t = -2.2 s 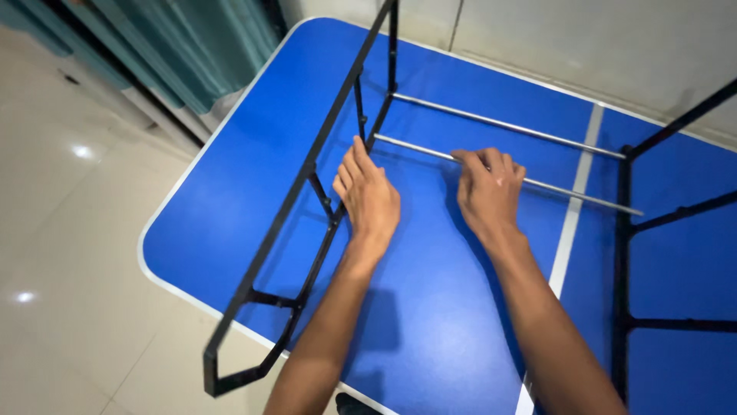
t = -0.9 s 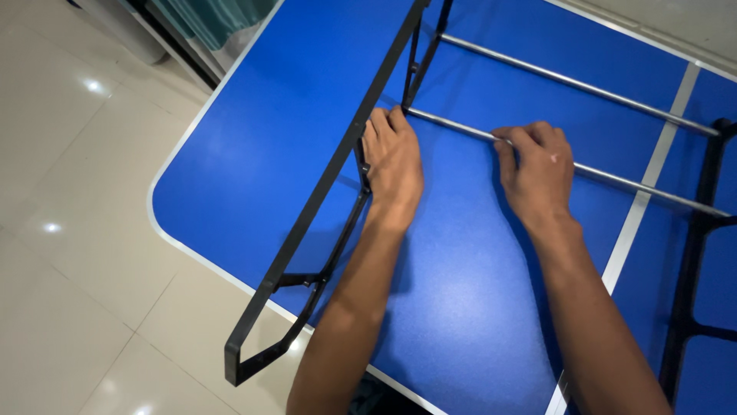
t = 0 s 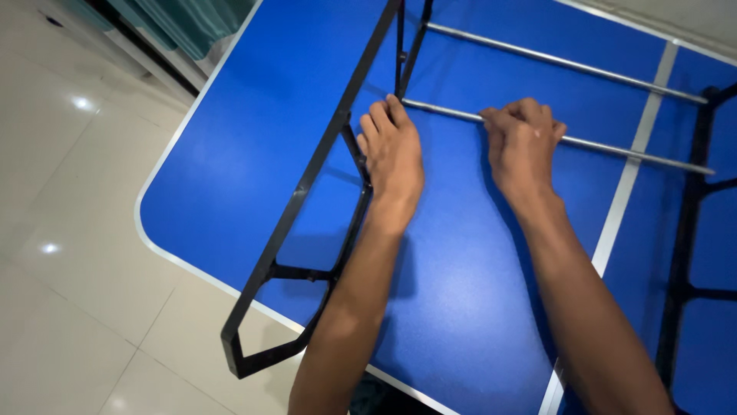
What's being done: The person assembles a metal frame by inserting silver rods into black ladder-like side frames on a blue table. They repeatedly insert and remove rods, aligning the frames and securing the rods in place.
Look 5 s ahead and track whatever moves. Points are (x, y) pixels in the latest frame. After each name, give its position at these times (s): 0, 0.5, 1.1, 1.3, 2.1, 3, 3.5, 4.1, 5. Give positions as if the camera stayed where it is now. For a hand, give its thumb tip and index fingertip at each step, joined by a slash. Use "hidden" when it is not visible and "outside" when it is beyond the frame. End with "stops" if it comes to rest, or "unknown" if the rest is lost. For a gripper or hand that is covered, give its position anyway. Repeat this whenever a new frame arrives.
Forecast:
silver metal rod: (557, 137) (556, 137) (555, 136) (559, 134) (571, 115) (577, 125) (576, 124) stops
black ladder-like side frame: (349, 141) (355, 134) (361, 143) (364, 140) (452, 80) stops
black ladder-like side frame: (699, 236) (699, 236) (699, 236) (699, 236) outside outside outside outside outside
left hand: (397, 131)/(385, 96) (403, 130)/(393, 94) (409, 140)/(402, 96) (424, 136)/(416, 97) (689, 159)/(722, 143) (680, 157)/(705, 151) (672, 157)/(698, 151) (667, 158)/(693, 151) (682, 156)/(698, 155)
right hand: (489, 124)/(481, 115) (488, 125)/(482, 113) (488, 131)/(486, 111) (512, 128)/(517, 107) (676, 196)/(716, 189) (682, 195)/(723, 187) (680, 195)/(720, 186) (680, 198)/(720, 187) (675, 206)/(713, 173)

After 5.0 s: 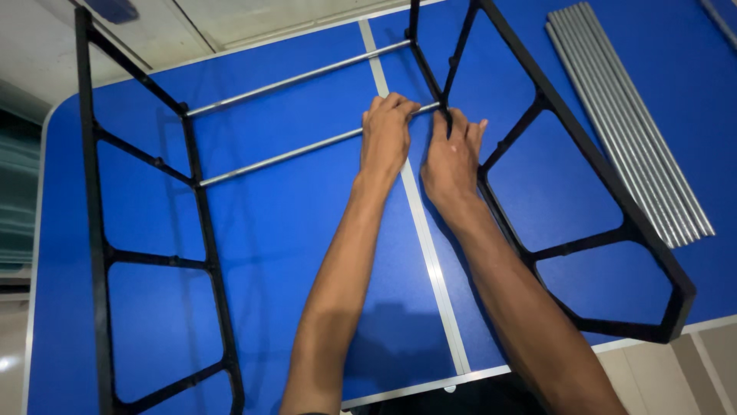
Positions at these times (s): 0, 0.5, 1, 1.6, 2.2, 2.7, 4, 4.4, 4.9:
black ladder-like side frame: (514, 135) (514, 138) (516, 139) (517, 136) (519, 136) (518, 134) (540, 143) stops
left hand: (409, 114)/(419, 107) (412, 116)/(423, 108) (401, 123)/(421, 107) (404, 117)/(413, 109) (407, 117)/(410, 109) (408, 118)/(409, 108) (430, 75)/(429, 43) (578, 169)/(600, 111) outside
right hand: (440, 148)/(440, 110) (434, 145)/(433, 111) (429, 145)/(430, 112) (431, 144)/(432, 114) (429, 142)/(429, 119) (417, 140)/(428, 117) (440, 173)/(447, 113) (668, 267)/(682, 184) outside

